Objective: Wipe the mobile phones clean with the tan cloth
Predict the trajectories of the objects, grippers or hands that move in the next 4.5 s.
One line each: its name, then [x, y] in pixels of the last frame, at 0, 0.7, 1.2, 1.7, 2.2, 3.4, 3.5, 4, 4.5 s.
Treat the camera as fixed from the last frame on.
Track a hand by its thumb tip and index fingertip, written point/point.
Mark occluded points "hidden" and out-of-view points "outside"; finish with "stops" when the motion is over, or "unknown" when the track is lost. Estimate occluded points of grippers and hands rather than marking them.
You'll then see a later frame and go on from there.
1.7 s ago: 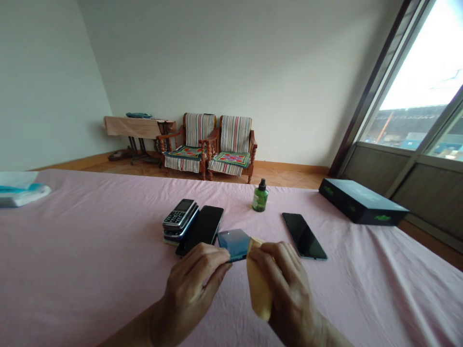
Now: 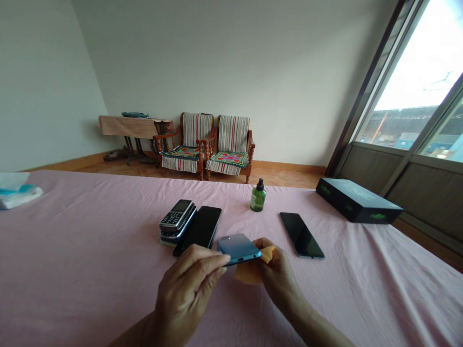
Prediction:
blue-backed smartphone: [238, 248] [228, 240] [238, 247] [247, 243] [247, 258] [253, 275] [253, 275] [251, 270] [250, 270]
tan cloth: [253, 268] [251, 266] [249, 271] [237, 289] [273, 236] [257, 262] [259, 269] [254, 242] [259, 257]
left hand: [219, 265]/[232, 260] [211, 257]/[221, 241] [230, 279]/[234, 252] [234, 279]/[240, 275] [234, 283]/[242, 279] [245, 327]/[255, 308] [243, 326]/[254, 311] [244, 321]/[251, 311] [244, 320]/[250, 312]
right hand: [248, 251]/[249, 255] [248, 251]/[247, 237] [246, 259]/[238, 244] [240, 282]/[224, 265] [277, 240]/[263, 225] [269, 265]/[255, 271] [270, 274]/[255, 279] [260, 243]/[249, 245] [269, 261]/[252, 259]

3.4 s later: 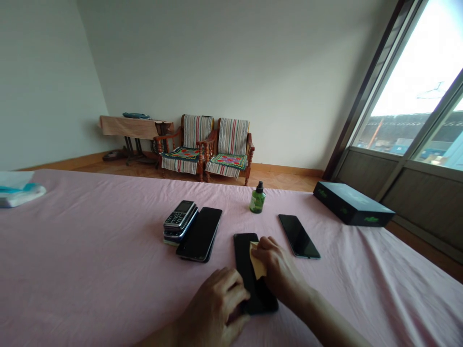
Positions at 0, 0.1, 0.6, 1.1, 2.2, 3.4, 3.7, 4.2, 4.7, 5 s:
tan cloth: [257, 261] [259, 268] [253, 242] [259, 257] [240, 240] [265, 325] [269, 261] [256, 245] [258, 257] [266, 303]
left hand: [245, 322]/[255, 304] [243, 321]/[254, 307] [244, 317]/[251, 307] [244, 315]/[250, 308] [246, 315]/[249, 308] [238, 308]/[245, 270] [242, 316]/[245, 269] stops
right hand: [268, 265]/[255, 270] [269, 273]/[255, 277] [260, 243]/[249, 245] [268, 260]/[252, 258] [242, 236]/[233, 240] [254, 308]/[252, 317] [261, 254]/[254, 257] [263, 248]/[252, 246] [263, 259]/[250, 258] [262, 293]/[250, 299]

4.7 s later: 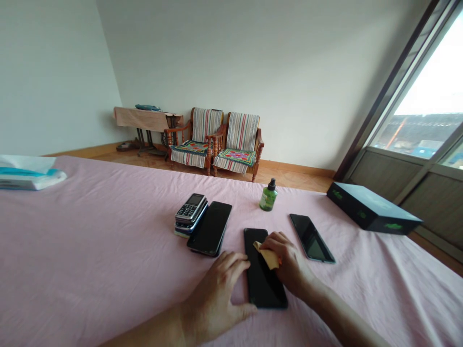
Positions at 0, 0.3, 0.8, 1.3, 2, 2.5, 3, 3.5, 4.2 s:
tan cloth: [268, 255] [277, 303] [256, 234] [262, 277] [283, 297] [268, 233] [295, 309] [272, 241] [257, 235]
left hand: [253, 314]/[256, 266] [251, 313]/[256, 268] [251, 311]/[255, 268] [249, 309]/[250, 255] [257, 317]/[253, 261] [256, 313]/[255, 261] [256, 321]/[256, 265] stops
right hand: [273, 257]/[260, 256] [273, 292]/[260, 297] [261, 234]/[250, 234] [260, 274]/[244, 272] [278, 294]/[264, 293] [266, 233]/[260, 233] [285, 302]/[272, 296] [272, 241]/[262, 240] [260, 235]/[249, 233]

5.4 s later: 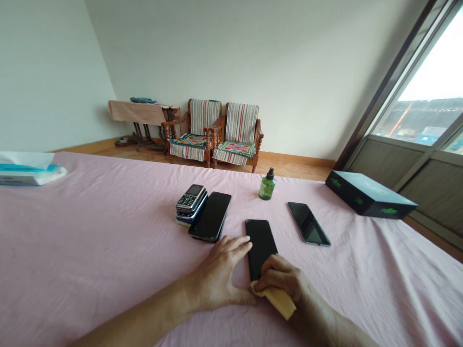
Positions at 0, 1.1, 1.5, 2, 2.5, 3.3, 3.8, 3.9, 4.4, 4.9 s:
blue-backed smartphone: [262, 250] [264, 255] [264, 258] [265, 256] [262, 255] [264, 249] [259, 250] [259, 247] [277, 241] [311, 219]
tan cloth: [278, 300] [274, 232] [256, 227] [269, 224] [289, 275] [290, 240] [293, 253] [295, 250] [336, 220] [344, 226]
left hand: [258, 308]/[255, 245] [264, 307]/[259, 250] [266, 306]/[261, 254] [265, 306]/[260, 252] [265, 307]/[259, 253] [258, 294]/[255, 248] [252, 287]/[260, 250] [247, 276]/[259, 248] [248, 247]/[272, 241] [298, 223]/[309, 217]
right hand: [265, 297]/[255, 299] [272, 231]/[264, 230] [258, 227]/[248, 225] [267, 221]/[261, 221] [279, 270]/[276, 277] [275, 240]/[273, 243] [281, 247]/[277, 246] [282, 244]/[278, 246] [325, 212]/[323, 216] [337, 213]/[334, 216]

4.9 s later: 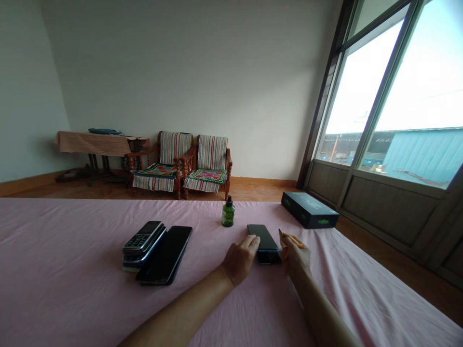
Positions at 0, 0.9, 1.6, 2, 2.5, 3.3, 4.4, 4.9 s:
tan cloth: [289, 243] [274, 239] [276, 239] [273, 237] [242, 264] stops
large black smartphone: [166, 253] [166, 253] [166, 253] [166, 253] [166, 253] [170, 247] [217, 295] [224, 297]
left hand: [254, 248]/[263, 240] [262, 263]/[261, 244] [264, 264]/[266, 260] [262, 261]/[264, 253] [192, 283]/[200, 267] [168, 263]/[173, 248] outside/[213, 295] outside/[221, 317]
right hand: [282, 232]/[282, 235] [268, 237]/[268, 240] [268, 237]/[269, 241] [267, 235]/[266, 235] [232, 259]/[226, 259] [235, 259]/[231, 264] [234, 258]/[232, 264] [233, 261]/[230, 257]

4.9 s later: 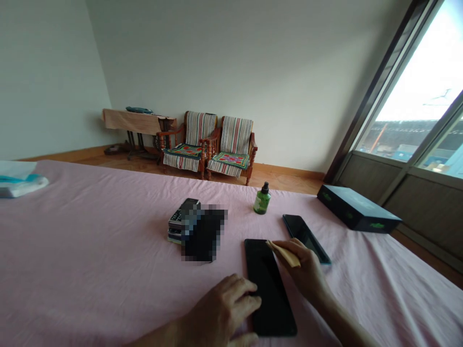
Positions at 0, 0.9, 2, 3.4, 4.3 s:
tan cloth: [287, 254] [271, 275] [267, 258] [257, 254] [261, 256]
right hand: [276, 250]/[270, 245] [267, 268]/[263, 276] [277, 262]/[260, 255] [268, 261]/[246, 240] [273, 264]/[249, 242]

